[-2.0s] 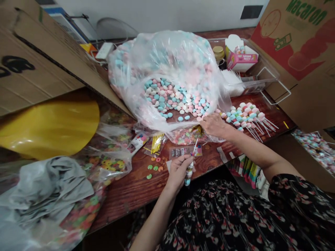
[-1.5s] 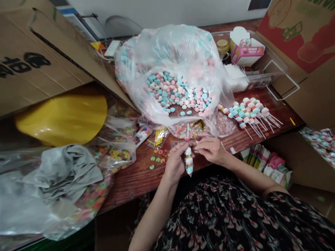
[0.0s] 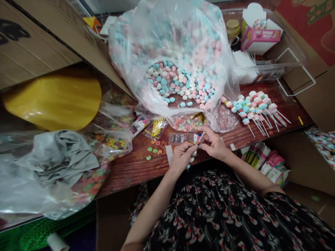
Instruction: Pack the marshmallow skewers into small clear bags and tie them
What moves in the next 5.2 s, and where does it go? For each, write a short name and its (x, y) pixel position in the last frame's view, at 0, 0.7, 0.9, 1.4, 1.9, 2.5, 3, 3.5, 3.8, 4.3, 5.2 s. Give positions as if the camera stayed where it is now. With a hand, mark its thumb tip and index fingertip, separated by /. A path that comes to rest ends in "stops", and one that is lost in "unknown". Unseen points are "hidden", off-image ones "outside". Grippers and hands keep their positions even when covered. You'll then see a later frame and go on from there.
bagged marshmallow skewer: (193, 154) (191, 163) (188, 170) (187, 176) (193, 139) (177, 154) (124, 202) hidden hidden hidden hidden
small clear printed bag: (183, 138) (183, 138) (183, 138) (183, 138) (183, 138) (183, 138) (183, 138) (183, 138) (192, 136) (184, 137) (183, 135)
gold twist tie: hidden (197, 146) (200, 155) hidden hidden hidden (127, 196) hidden hidden hidden hidden
left hand: (197, 146)/(197, 150) (202, 154)/(199, 158) (202, 164)/(200, 165) (204, 178)/(201, 175) (197, 160)/(201, 159) (182, 153)/(182, 143) (139, 201)/(136, 189) (153, 182)/(155, 182) (191, 142)/(192, 140) (186, 144)/(191, 140) (186, 138)/(190, 137)
right hand: (200, 146)/(197, 131) (202, 153)/(204, 155) (206, 161)/(205, 164) (206, 175)/(207, 175) (197, 133)/(197, 133) (181, 145)/(181, 146) (174, 163)/(173, 161) (225, 127)/(222, 130) (217, 139)/(214, 140) (234, 116)/(232, 118) (281, 111)/(277, 112)

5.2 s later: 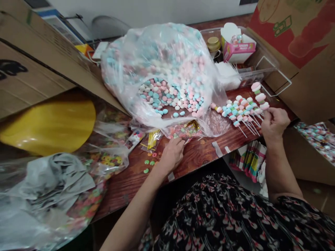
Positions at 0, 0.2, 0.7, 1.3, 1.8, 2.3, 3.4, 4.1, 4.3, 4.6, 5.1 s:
pink and white marshmallow skewer: (259, 96) (235, 115) (214, 134) (208, 139) (206, 138) (202, 143) (199, 155) (198, 157) (196, 157) (194, 158) (192, 152)
small clear printed bag: (178, 144) (182, 147) (185, 145) (185, 143) (184, 142) (184, 143) (200, 156) (200, 156) (198, 156) (196, 158) (192, 154)
left hand: (182, 147)/(186, 145) (183, 147)/(187, 148) (183, 149)/(184, 151) (183, 145)/(184, 146) (183, 146)/(184, 145) (183, 146)/(183, 147) (208, 162)/(200, 159) (210, 162)/(205, 155) (201, 157)/(201, 147) (196, 149)/(193, 155) unknown
right hand: (265, 111)/(262, 112) (245, 124)/(244, 124) (229, 139)/(227, 139) (223, 142)/(220, 143) (222, 142)/(218, 143) (218, 143)/(215, 144) (209, 151)/(210, 152) (199, 159)/(202, 156) (202, 150)/(205, 151) (198, 151)/(198, 152) (192, 145)/(191, 149)

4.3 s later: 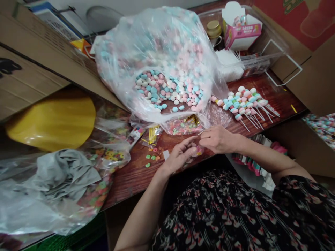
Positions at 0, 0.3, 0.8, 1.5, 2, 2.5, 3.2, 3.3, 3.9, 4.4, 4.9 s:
pink and white marshmallow skewer: (195, 152) (193, 153) (190, 147) (191, 157) (183, 172) (184, 173) (181, 169) (183, 170) (175, 163) (176, 163) (181, 157)
small clear printed bag: (195, 152) (193, 153) (191, 149) (191, 158) (182, 174) (183, 174) (181, 169) (182, 172) (175, 163) (176, 163) (181, 157)
left hand: (200, 152)/(200, 142) (195, 144)/(193, 150) unknown
right hand: (201, 145)/(205, 146) (197, 146)/(197, 147) (191, 141)/(189, 144) (190, 138)/(194, 143) (200, 154)/(193, 154) (200, 152)/(203, 156) (198, 152)/(191, 154) (199, 152)/(197, 156) (200, 123)/(200, 124) (201, 120)/(200, 123) (198, 116)/(199, 119)

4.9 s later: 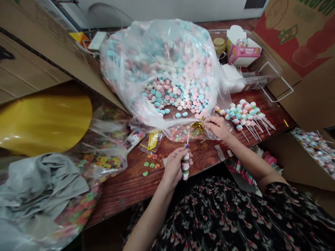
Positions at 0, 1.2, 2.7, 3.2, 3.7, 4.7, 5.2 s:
pink and white marshmallow skewer: (185, 166) (191, 170) (193, 168) (187, 186) (187, 188) (175, 150) (168, 194)
small clear printed bag: (185, 166) (191, 170) (193, 168) (187, 186) (187, 188) (175, 150) (168, 194)
gold twist tie: (203, 123) (195, 151) (197, 153) (200, 173) (197, 172) (190, 170) (158, 203)
left hand: (188, 151)/(188, 154) (196, 155)/(196, 155) (204, 160)/(202, 167) (203, 183)/(202, 184) (202, 199)/(200, 190) (181, 149)/(185, 144) (166, 198)/(164, 176)
right hand: (205, 124)/(205, 127) (201, 149)/(202, 154) (204, 161)/(204, 159) (211, 183)/(205, 184) (208, 192)/(206, 187) (190, 166)/(197, 169) (161, 190)/(163, 187)

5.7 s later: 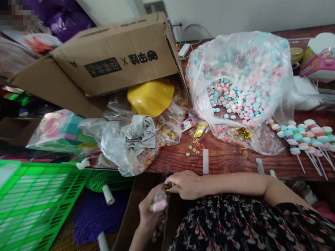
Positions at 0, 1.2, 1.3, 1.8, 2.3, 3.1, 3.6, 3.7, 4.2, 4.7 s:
small clear printed bag: hidden hidden hidden (187, 122) (199, 128) (231, 143) (230, 156) (229, 156) (230, 152) (224, 150)
left hand: (163, 195)/(168, 189) (188, 126)/(188, 123) (187, 125)/(188, 123) (183, 124)/(186, 126) (185, 128)/(186, 126) (194, 128)/(193, 119) (233, 158)/(232, 151) (231, 158)/(231, 151) (229, 154)/(236, 146) (228, 156)/(229, 154)
right hand: (170, 191)/(165, 186) (211, 153)/(209, 157) (205, 145)/(203, 149) (194, 121)/(187, 121) (184, 123)/(187, 125) (247, 140)/(246, 142) (261, 152)/(257, 148) (257, 154)/(252, 150) (253, 145)/(247, 143) (269, 151)/(264, 150)

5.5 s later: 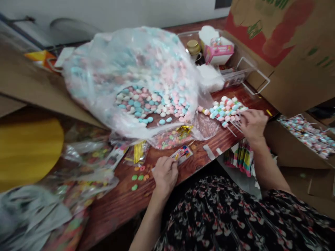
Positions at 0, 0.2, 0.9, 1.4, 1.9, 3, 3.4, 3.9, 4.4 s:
small clear printed bag: (180, 155) (176, 158) (176, 159) (177, 158) (177, 158) (177, 167) (173, 168) (179, 164) (180, 166)
blue, pink and white marshmallow skewer: hidden hidden hidden (237, 110) (205, 142) (186, 162) stops
left hand: (175, 162)/(177, 164) (178, 165)/(179, 164) (176, 165)/(178, 165) (177, 165)/(178, 165) (175, 166)/(177, 165) (175, 166)/(177, 167) (186, 175)/(185, 159) (185, 167)/(184, 153) (191, 177)/(181, 142)
right hand: (240, 117)/(239, 115) (243, 116)/(244, 113) (241, 114)/(242, 116) (244, 114)/(244, 115) (228, 140)/(227, 142) (201, 152)/(201, 155) (200, 150)/(198, 153) (198, 150)/(200, 154) (193, 151)/(194, 152)

